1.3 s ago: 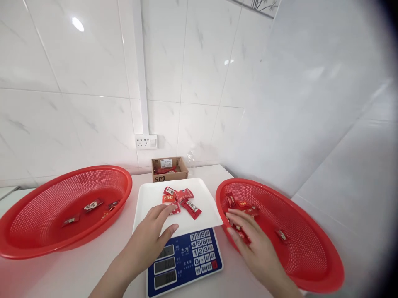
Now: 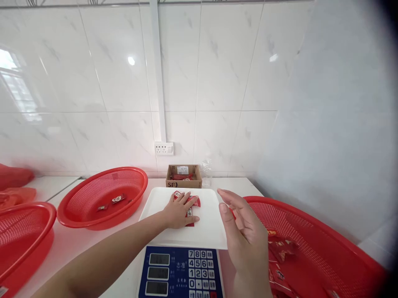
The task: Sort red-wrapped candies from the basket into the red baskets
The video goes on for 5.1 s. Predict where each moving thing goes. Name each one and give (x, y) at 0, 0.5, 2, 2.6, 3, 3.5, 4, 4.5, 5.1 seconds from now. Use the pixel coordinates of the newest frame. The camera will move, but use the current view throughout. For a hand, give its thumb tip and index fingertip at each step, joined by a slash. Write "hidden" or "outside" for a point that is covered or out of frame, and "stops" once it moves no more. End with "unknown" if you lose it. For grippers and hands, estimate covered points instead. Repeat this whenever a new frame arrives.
dark red candy with white label: (190, 215) (180, 223) (171, 230) (172, 231) (171, 222) (170, 212) (169, 211) (173, 210) (151, 206)
red candy with white label: (177, 195) hidden (177, 195) (180, 200) (183, 204) stops
red patterned candy: (195, 201) (183, 206) (185, 213) (187, 213) (188, 216) stops
left hand: (198, 220)/(197, 200) (185, 213)/(187, 202) (188, 218)/(185, 199) (192, 218)/(190, 199) (189, 219)/(189, 198) (172, 216)/(175, 208) (155, 191)/(155, 185) (176, 215)/(180, 204) (154, 189)/(153, 183)
right hand: (220, 205)/(218, 194) (205, 199)/(201, 192) (189, 208)/(186, 199) (189, 205)/(186, 196) (190, 204)/(187, 195) (185, 221)/(180, 208) (185, 217)/(182, 206) (188, 218)/(184, 210) (188, 219)/(184, 211)

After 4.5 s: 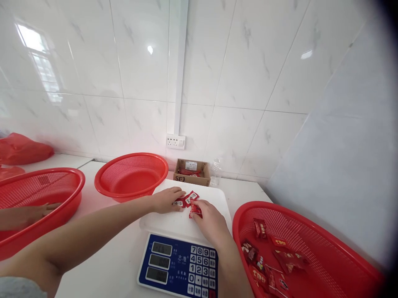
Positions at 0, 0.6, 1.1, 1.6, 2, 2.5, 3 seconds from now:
dark red candy with white label: (180, 203) (147, 193) (126, 187) stops
red candy with white label: (191, 198) (191, 198) (191, 199) (194, 196) (167, 169) hidden hidden
red patterned candy: (196, 211) (196, 211) (198, 208) (196, 205) (168, 175) (154, 180) (140, 185)
left hand: (182, 208)/(186, 198) (162, 180)/(162, 173) (193, 203)/(194, 194) (202, 204)/(202, 199) (171, 176)/(170, 173) (147, 191)/(148, 185) (131, 197)/(132, 189)
right hand: (194, 213)/(191, 204) (194, 213)/(190, 205) (200, 212)/(194, 199) (199, 210)/(193, 189) (195, 205)/(194, 189) (193, 206)/(192, 193) (187, 212)/(185, 197)

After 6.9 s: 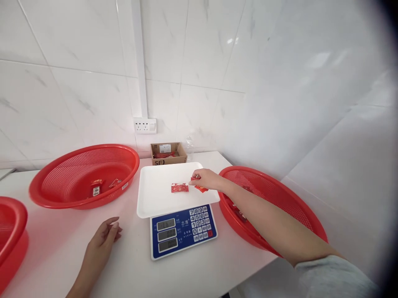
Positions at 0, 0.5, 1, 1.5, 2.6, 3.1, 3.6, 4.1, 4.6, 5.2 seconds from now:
long red printed candy: (180, 188) (174, 189) (174, 189) (174, 189) (174, 189) (174, 189) (174, 189) (174, 189) (174, 189) (174, 199)
small red candy with white label: (196, 177) (172, 180) stops
orange-red candy with yellow lettering: (201, 188) (192, 184) (184, 193) (183, 191) (183, 191) (183, 191) (183, 191) (183, 191) (183, 192) (189, 195)
red candy with gold lettering: hidden hidden hidden hidden hidden (236, 192) (206, 175) (178, 180) (179, 183) (177, 184)
small red candy: hidden hidden hidden hidden hidden hidden (209, 186) (193, 181) (192, 180) (190, 179)
right hand: (189, 181)/(191, 181) (182, 176)/(181, 173) (180, 191)/(175, 185) (236, 191)/(234, 187) (234, 198)/(233, 194) (233, 191)/(231, 189) (202, 178)/(201, 173) (191, 176)/(189, 175) (180, 193)/(177, 178) (192, 196)/(189, 190)

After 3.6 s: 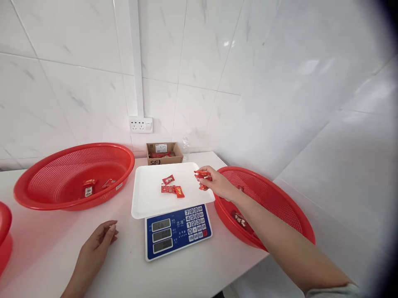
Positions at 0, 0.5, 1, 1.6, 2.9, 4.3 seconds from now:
long red printed candy: (168, 190) (168, 190) (168, 190) (170, 199) (169, 189) (168, 187)
orange-red candy with yellow lettering: (179, 192) (179, 192) (178, 192) (185, 195) hidden (186, 184)
red candy with gold lettering: (202, 175) (173, 180) (175, 183) (172, 184) (175, 180) (182, 177)
small red candy: (204, 185) (189, 181) (188, 180) (186, 179) hidden (189, 174)
right hand: (198, 178)/(197, 173) (187, 176)/(184, 175) (176, 193)/(173, 178) (187, 196)/(184, 189) (174, 181)/(166, 175) (180, 175)/(181, 178)

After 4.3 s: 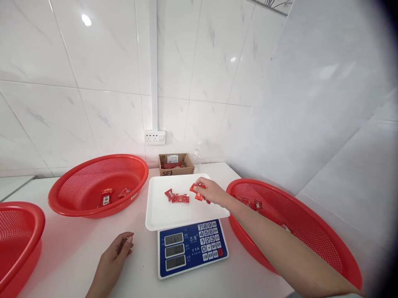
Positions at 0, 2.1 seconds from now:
right hand: (193, 187)/(194, 189) (245, 187)/(244, 185)

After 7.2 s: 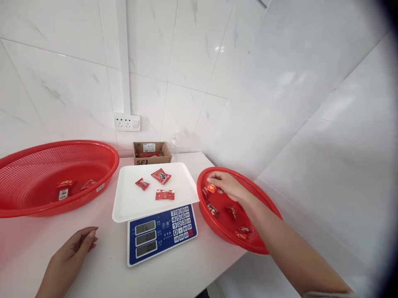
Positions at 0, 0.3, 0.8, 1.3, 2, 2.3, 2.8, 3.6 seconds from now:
small red candy with white label: (142, 184) (142, 184) (142, 184) (142, 184) (142, 184) (142, 184) (151, 183) (149, 182)
small orange-red candy: (211, 188) (166, 183) (151, 187) (151, 187) (154, 193) (153, 193) (153, 197) (150, 193)
right hand: (205, 180)/(204, 182) (162, 173)/(163, 172) (165, 178)/(164, 172) (160, 194)/(156, 189) (162, 203)/(156, 193) (157, 199)/(153, 185) (140, 192)/(144, 182) (165, 191)/(163, 179)

